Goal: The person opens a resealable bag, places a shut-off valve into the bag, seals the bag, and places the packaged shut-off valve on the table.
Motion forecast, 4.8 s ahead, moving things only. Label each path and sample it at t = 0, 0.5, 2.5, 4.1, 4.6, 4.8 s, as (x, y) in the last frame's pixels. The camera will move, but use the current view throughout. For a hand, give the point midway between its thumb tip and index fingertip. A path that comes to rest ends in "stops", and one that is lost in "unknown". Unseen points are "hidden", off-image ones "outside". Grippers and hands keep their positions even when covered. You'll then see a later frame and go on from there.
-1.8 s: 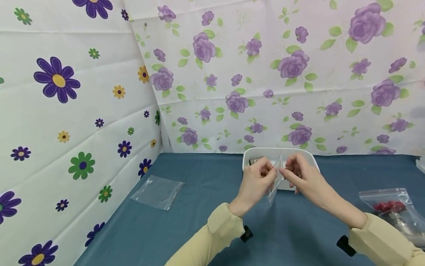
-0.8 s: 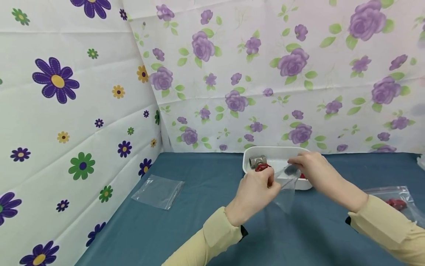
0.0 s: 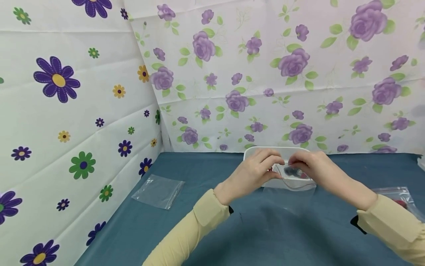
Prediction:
clear resealable plastic bag: (290, 188) (290, 200) (286, 207) stops
black shut-off valve with red handwheel: (295, 172) (295, 172) (296, 169) hidden (297, 159) (299, 157)
left hand: (278, 171) (277, 179) (272, 187) stops
right hand: (286, 166) (284, 166) (294, 172) unknown

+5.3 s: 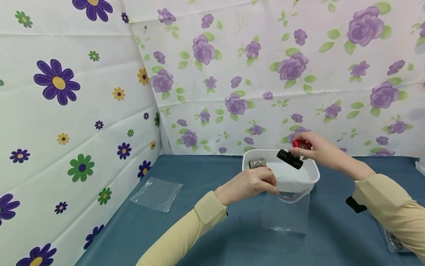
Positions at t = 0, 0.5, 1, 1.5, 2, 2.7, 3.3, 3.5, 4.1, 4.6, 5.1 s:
clear resealable plastic bag: (287, 209) (287, 209) (287, 208) (286, 210) (288, 209) (290, 211) (289, 218) (289, 220) (290, 220) stops
black shut-off valve with red handwheel: (294, 154) (291, 152) (292, 167) (294, 175) (292, 185) (293, 195) (293, 211) (292, 216) (291, 218) stops
left hand: (272, 191) (272, 190) (272, 188) (271, 188) (274, 190) (280, 194) (281, 199) (282, 202) (283, 204) (283, 205) (280, 201)
right hand: (287, 148) (291, 142) (291, 154) (289, 162) (283, 179) (283, 186) (284, 199) (285, 202) (289, 201) (300, 205) (304, 200)

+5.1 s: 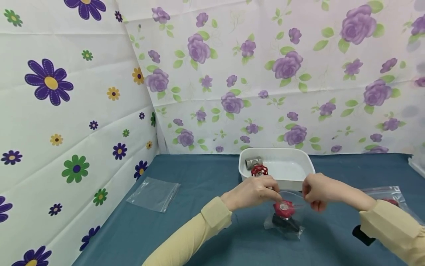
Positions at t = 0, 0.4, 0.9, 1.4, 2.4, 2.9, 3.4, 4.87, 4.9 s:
clear resealable plastic bag: (286, 214) (287, 206) stops
left hand: (276, 199) (271, 189) (272, 183) (268, 186) stops
right hand: (299, 198) (299, 183) (299, 182) (300, 182) (302, 183) (280, 179) (273, 185) stops

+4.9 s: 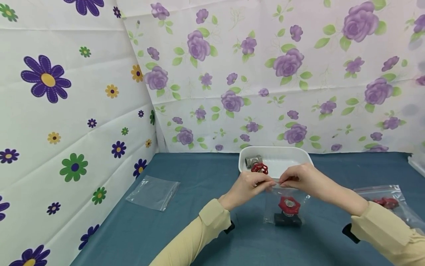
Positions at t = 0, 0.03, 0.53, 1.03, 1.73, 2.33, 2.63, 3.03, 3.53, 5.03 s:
right hand: (276, 185) (276, 185) (276, 185) (274, 185) (279, 186) (280, 185) (283, 186) (283, 187) (288, 186) (294, 186)

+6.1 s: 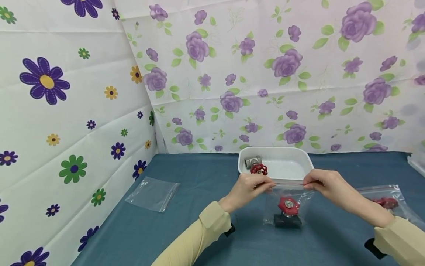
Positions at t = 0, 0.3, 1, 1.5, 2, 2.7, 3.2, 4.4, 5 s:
clear resealable plastic bag: (288, 204) (287, 203) (287, 203) (288, 203) (287, 203) (288, 202) (295, 206) (317, 208) (328, 209)
black shut-off valve with red handwheel: (288, 212) (288, 212) (288, 212) (288, 212) (288, 212) (288, 212) (296, 217) (321, 220) (332, 222)
left hand: (270, 186) (270, 185) (269, 185) (269, 185) (268, 183) (257, 182) (234, 180) (189, 181) (180, 183)
right hand: (300, 186) (299, 185) (300, 186) (293, 188) (287, 191) (288, 190) (293, 191) (315, 192) (327, 194)

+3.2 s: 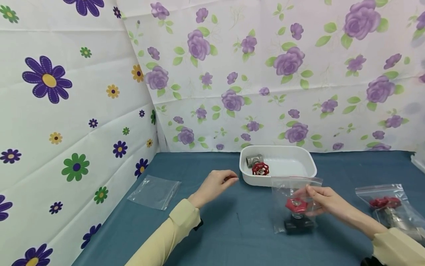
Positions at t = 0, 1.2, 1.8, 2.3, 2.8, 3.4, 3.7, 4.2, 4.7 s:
clear resealable plastic bag: (296, 205) (319, 207) (330, 208) (335, 211) (339, 213) (337, 215) (334, 215) stops
black shut-off valve with red handwheel: (297, 216) (323, 220) (334, 221) (340, 224) (347, 226) (344, 228) (341, 228) stops
left hand: (235, 179) (190, 180) (182, 181) (179, 183) (178, 183) stops
right hand: (295, 190) (317, 191) (329, 193) (332, 196) (337, 198) (336, 200) (333, 201) (331, 200) (328, 200)

